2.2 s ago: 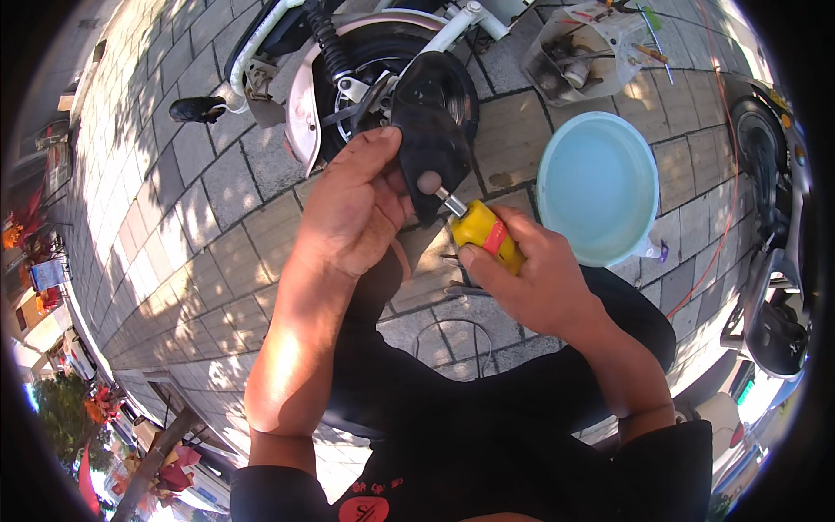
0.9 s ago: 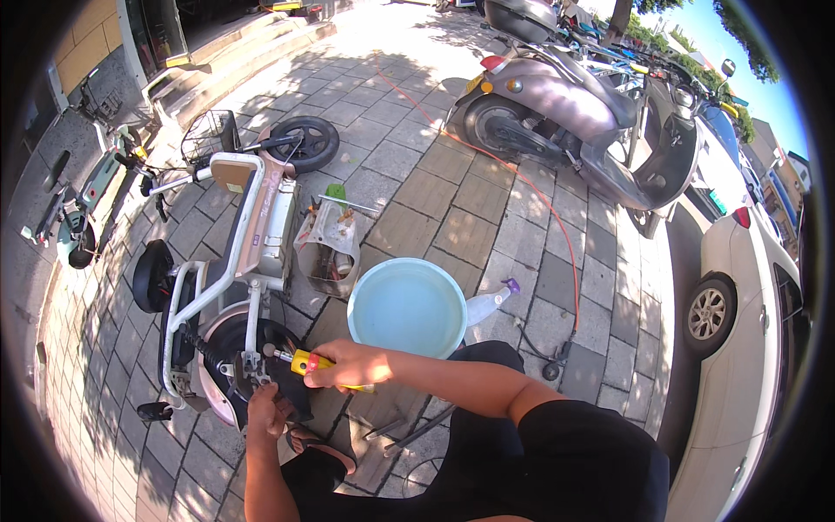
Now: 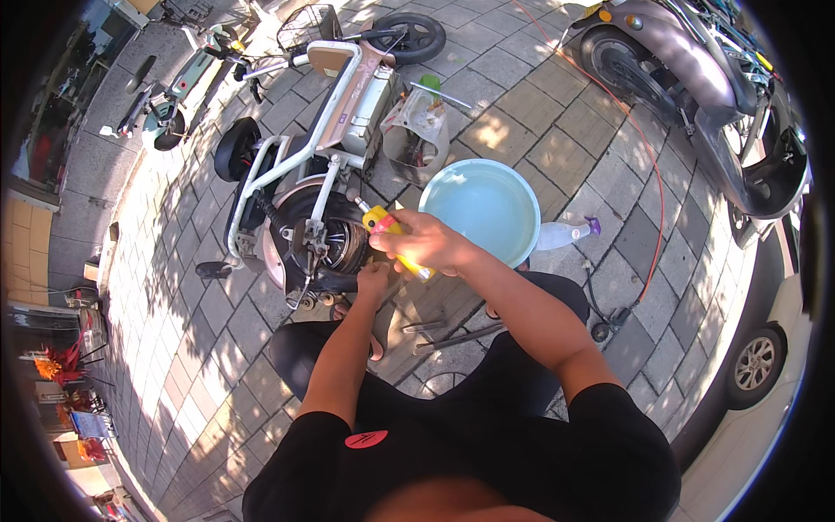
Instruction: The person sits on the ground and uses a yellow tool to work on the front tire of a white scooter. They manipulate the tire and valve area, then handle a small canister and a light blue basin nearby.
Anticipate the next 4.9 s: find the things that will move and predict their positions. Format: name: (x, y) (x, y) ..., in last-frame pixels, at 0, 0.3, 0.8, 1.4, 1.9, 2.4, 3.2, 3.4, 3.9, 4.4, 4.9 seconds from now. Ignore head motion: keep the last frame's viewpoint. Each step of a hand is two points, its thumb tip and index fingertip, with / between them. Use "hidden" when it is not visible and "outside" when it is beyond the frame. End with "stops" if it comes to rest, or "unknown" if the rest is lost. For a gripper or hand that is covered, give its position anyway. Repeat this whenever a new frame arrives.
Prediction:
yellow rotary grinding tool: (388, 234) (407, 218) (459, 116) (448, 71) (426, 79) stops
black rubber inner tube: (357, 268) (380, 255) (386, 245) stops
small translucent plastic jar: (425, 154) (425, 154) (425, 154) (425, 154) hidden hidden hidden (421, 163) (384, 152) (408, 261) (410, 342)
white jar lid: (424, 160) (424, 160) (424, 160) (424, 160) hidden hidden hidden hidden (382, 145) (405, 243) (416, 345)
left hand: (385, 266)/(386, 269) (402, 266)/(400, 266) (421, 294)/(423, 283) (419, 289)/(422, 277) (398, 291)/(400, 270) (371, 264)/(366, 241) (404, 269)/(400, 253) (409, 296)/(407, 271) (395, 267)/(378, 233) (432, 275)/(403, 234) (424, 359)/(430, 309)
right hand: (369, 239)/(376, 236) (397, 232)/(402, 225) (459, 126)/(470, 118) (445, 63)/(455, 60) (423, 161)/(431, 160) (421, 164)/(436, 162) (416, 158)/(418, 151) (406, 163)/(410, 159) (380, 162)/(389, 132) (380, 244)/(416, 224) (409, 362)/(411, 321)

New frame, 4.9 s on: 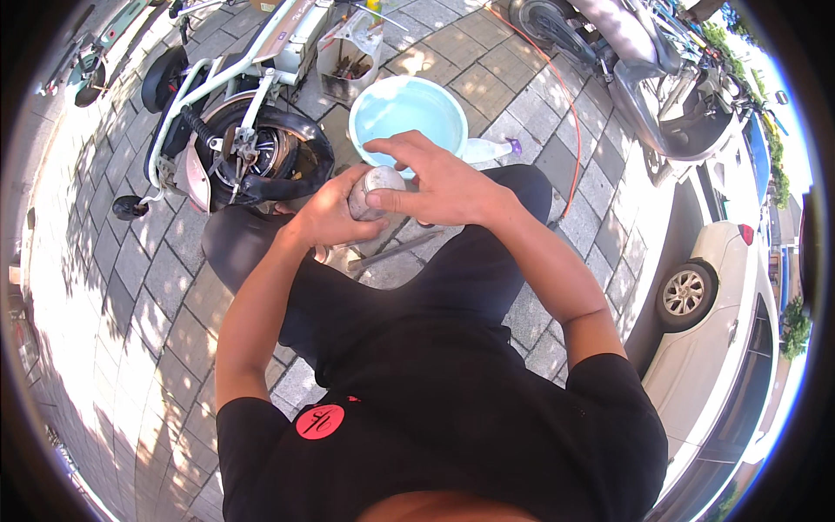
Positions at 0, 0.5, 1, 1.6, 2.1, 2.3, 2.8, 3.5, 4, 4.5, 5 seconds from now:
small translucent plastic jar: (370, 196) (379, 192) (359, 160) (362, 165) (363, 180) (362, 178) (360, 175) (346, 161) (352, 154) (349, 164) (345, 167)
white jar lid: (384, 184) (405, 160) (399, 215) hidden hidden hidden hidden hidden hidden hidden hidden
small foil-backed tire patch: hidden hidden (358, 160) hidden hidden hidden (373, 166) (359, 158) (366, 142) (365, 147) (360, 151)
left hand: (381, 227)/(381, 176) (379, 225)/(395, 175) (376, 187)/(370, 138) (373, 192)/(373, 146) (362, 205)/(374, 164) (363, 205)/(371, 164) (376, 200)/(374, 160) (351, 156)/(360, 143) (361, 148)/(363, 140) (362, 153)/(364, 145) (362, 155)/(362, 150)
right hand: (378, 203)/(373, 167) (417, 174)/(383, 149) (394, 226)/(397, 203) (391, 189)/(367, 163) (391, 202)/(383, 186) (394, 197)/(378, 176) (379, 167)/(381, 158) (368, 150)/(365, 151) (374, 131)/(373, 124) (360, 126)/(356, 142) (365, 135)/(366, 145)

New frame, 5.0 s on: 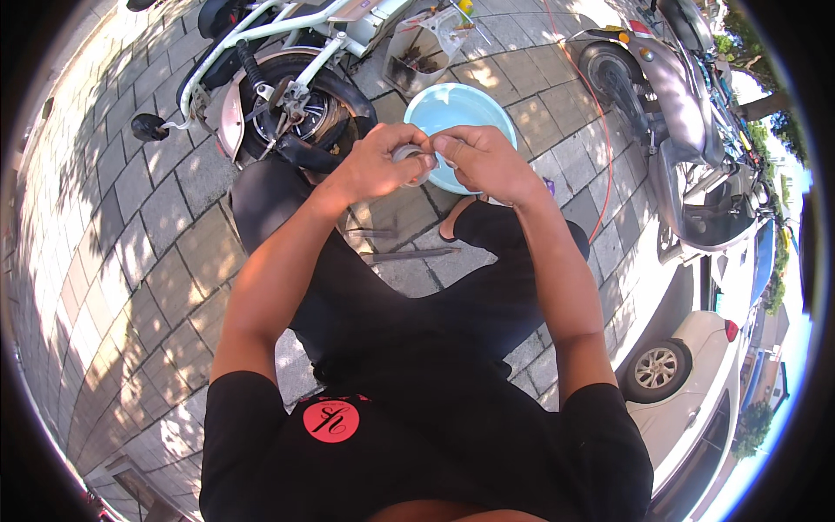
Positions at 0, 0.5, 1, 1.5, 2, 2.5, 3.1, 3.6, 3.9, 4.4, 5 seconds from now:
small translucent plastic jar: (410, 163) (398, 155) (407, 153) (400, 144) (405, 160) (453, 157) (381, 223) (391, 212) (392, 208) (399, 202) (409, 194)
orange glue tube: hidden hidden hidden (409, 139) (461, 138) (469, 108) (477, 107) (469, 105) (464, 109) (444, 119) (452, 125)
small foil-backed tire patch: (432, 153) hidden hidden hidden hidden hidden hidden hidden hidden hidden (390, 218)
small white glue tube cap: hidden hidden hidden hidden (454, 166) (458, 128) (460, 127) (452, 123) (446, 128) (432, 129) (422, 131)
left hand: (433, 158)/(432, 152) (406, 127)/(417, 127) (396, 104)/(414, 131) (383, 93)/(416, 128) (394, 109)/(421, 135) (451, 146)/(463, 135) (389, 233)/(385, 208) (399, 222)/(392, 195) (401, 221)/(394, 191) (422, 174)/(430, 176) (396, 200)/(390, 191)
right hand: (445, 140)/(437, 148) (424, 169)/(409, 153) (410, 181)/(400, 166) (427, 140)/(423, 125) (478, 108)/(462, 117) (482, 90)/(478, 104) (491, 89)/(478, 103) (483, 88)/(467, 102) (477, 97)/(464, 107) (454, 117)/(448, 117) (467, 122)/(453, 126)

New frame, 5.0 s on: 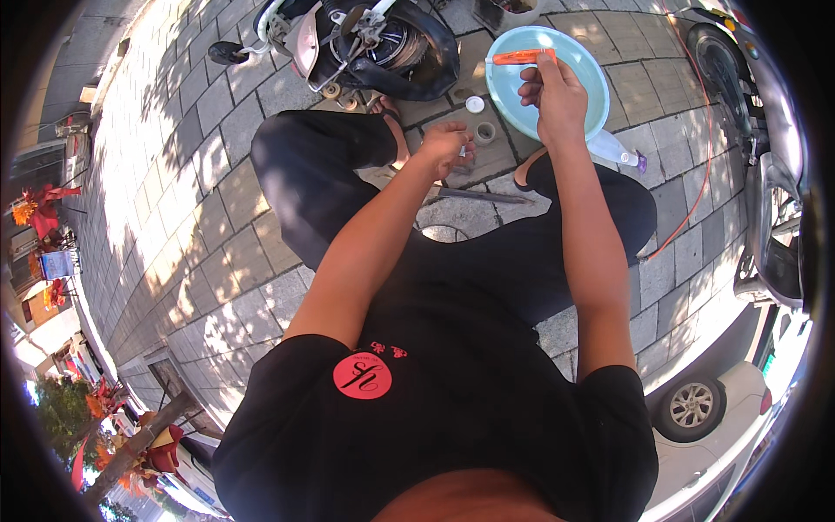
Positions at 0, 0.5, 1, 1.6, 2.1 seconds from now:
orange glue tube: (524, 57) (498, 69) (475, 152) (537, 86) (584, 36)
small white glue tube cap: (491, 60) (464, 76) (449, 131) (440, 144) (437, 149)
left hand: (469, 133)/(465, 124) (456, 84)/(458, 81) (450, 127)/(446, 132) (432, 60)/(423, 81) (442, 152)/(435, 145)
right hand: (540, 55)/(526, 58) (518, 62)/(504, 72) (469, 148)/(463, 162) (500, 45)/(500, 40) (582, 32)/(568, 33)

